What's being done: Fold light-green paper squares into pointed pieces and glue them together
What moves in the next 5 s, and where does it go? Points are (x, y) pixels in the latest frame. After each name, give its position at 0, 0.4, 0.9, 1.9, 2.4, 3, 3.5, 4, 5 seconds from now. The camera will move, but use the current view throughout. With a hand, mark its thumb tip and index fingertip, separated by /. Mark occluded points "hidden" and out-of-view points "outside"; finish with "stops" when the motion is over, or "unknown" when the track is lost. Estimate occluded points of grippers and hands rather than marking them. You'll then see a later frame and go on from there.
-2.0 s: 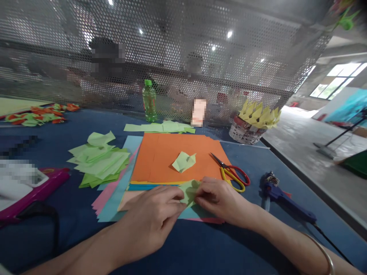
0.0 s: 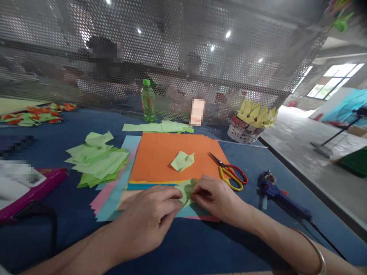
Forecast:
left hand: (175, 206)/(186, 209) (179, 210)/(191, 207) (182, 217)/(191, 209) (183, 214)/(190, 210) (183, 214)/(190, 209) (183, 215)/(192, 208) (180, 208)/(188, 206) (180, 207)/(186, 207) (176, 194)/(180, 198)
right hand: (198, 196)/(196, 198) (196, 195)/(195, 197) (194, 196)/(195, 195) (206, 186)/(199, 189) (198, 189)/(203, 189) (199, 187)/(193, 191) (205, 177)/(200, 176) (203, 181)/(200, 181) (203, 182)/(203, 185)

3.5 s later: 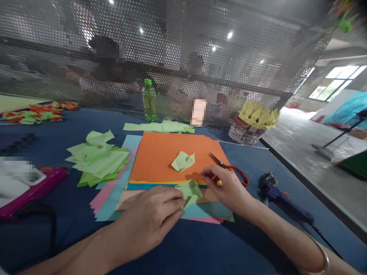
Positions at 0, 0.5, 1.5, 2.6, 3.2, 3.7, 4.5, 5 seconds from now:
left hand: (180, 209)/(189, 207) (181, 208)/(186, 208) (176, 195)/(180, 199) (174, 201)/(189, 188) (174, 200)/(189, 191) (176, 201)/(181, 206) stops
right hand: (206, 177)/(201, 177) (203, 182)/(201, 182) (203, 183)/(204, 186) (203, 188)/(203, 192) (202, 202)/(192, 203) (202, 195)/(198, 198) (205, 194)/(199, 198) (208, 195)/(201, 197)

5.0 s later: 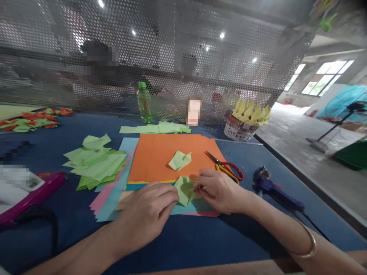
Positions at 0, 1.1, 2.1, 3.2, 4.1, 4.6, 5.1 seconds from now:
blue hot glue gun: (275, 191) hidden (246, 171) stops
left hand: (175, 198)/(181, 203) (175, 200)/(182, 204) (174, 201)/(180, 209) (173, 201)/(180, 207) (172, 197)/(183, 194) (172, 192)/(183, 178) (176, 195)/(184, 185)

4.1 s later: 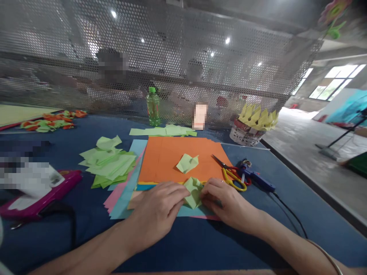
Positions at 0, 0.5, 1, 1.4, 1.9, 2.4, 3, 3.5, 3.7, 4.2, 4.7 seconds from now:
left hand: (182, 198)/(192, 196) (182, 193)/(193, 180) (185, 197)/(193, 187) (185, 196)/(193, 184) (186, 196)/(194, 183) (185, 197)/(193, 192) (184, 199)/(194, 195) (184, 202)/(196, 201) (184, 203)/(196, 203) (184, 204)/(196, 204) (183, 202)/(195, 197)

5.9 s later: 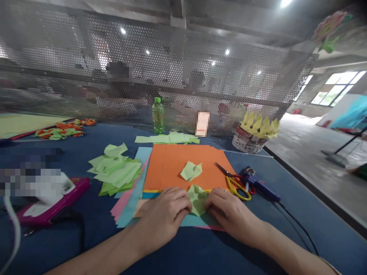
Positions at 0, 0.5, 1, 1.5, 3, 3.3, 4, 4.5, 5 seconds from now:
light-green folded paper square: (198, 200) (197, 201) (195, 200) (192, 197) (194, 199) (194, 202) (193, 203) (193, 204) (192, 207)
left hand: (187, 207)/(189, 216) (188, 206)/(189, 216) (185, 206)/(188, 215) (183, 201)/(185, 209) (181, 197)/(193, 188) (183, 202)/(193, 198) (185, 201)/(191, 202) (185, 203)/(192, 203) (183, 206)/(191, 205)
right hand: (214, 207)/(209, 213) (215, 206)/(207, 212) (213, 210)/(207, 213) (211, 206)/(202, 210) (210, 194)/(200, 192) (208, 198)/(195, 195) (206, 199)/(196, 197) (206, 198)/(196, 198) (206, 202)/(194, 201)

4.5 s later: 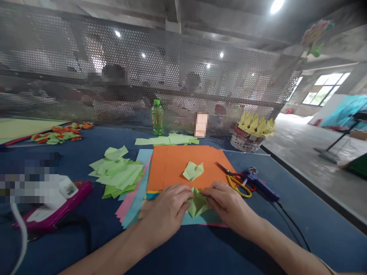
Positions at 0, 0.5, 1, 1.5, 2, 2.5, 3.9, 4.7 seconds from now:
light-green folded paper square: (197, 202) (196, 206) (196, 206) (196, 206) (196, 212) stops
left hand: (189, 202)/(196, 201) (188, 204)/(196, 204) (187, 204)/(195, 202) (186, 204)/(195, 196) (189, 203)/(196, 206) (189, 203)/(195, 207) (188, 212)/(199, 217) (191, 213)/(197, 214)
right hand: (209, 197)/(200, 196) (209, 201)/(198, 200) (208, 197)/(198, 190) (213, 198)/(201, 198) (210, 205)/(207, 207) (205, 208)/(205, 208) (200, 223)/(200, 223) (200, 216)/(201, 217)

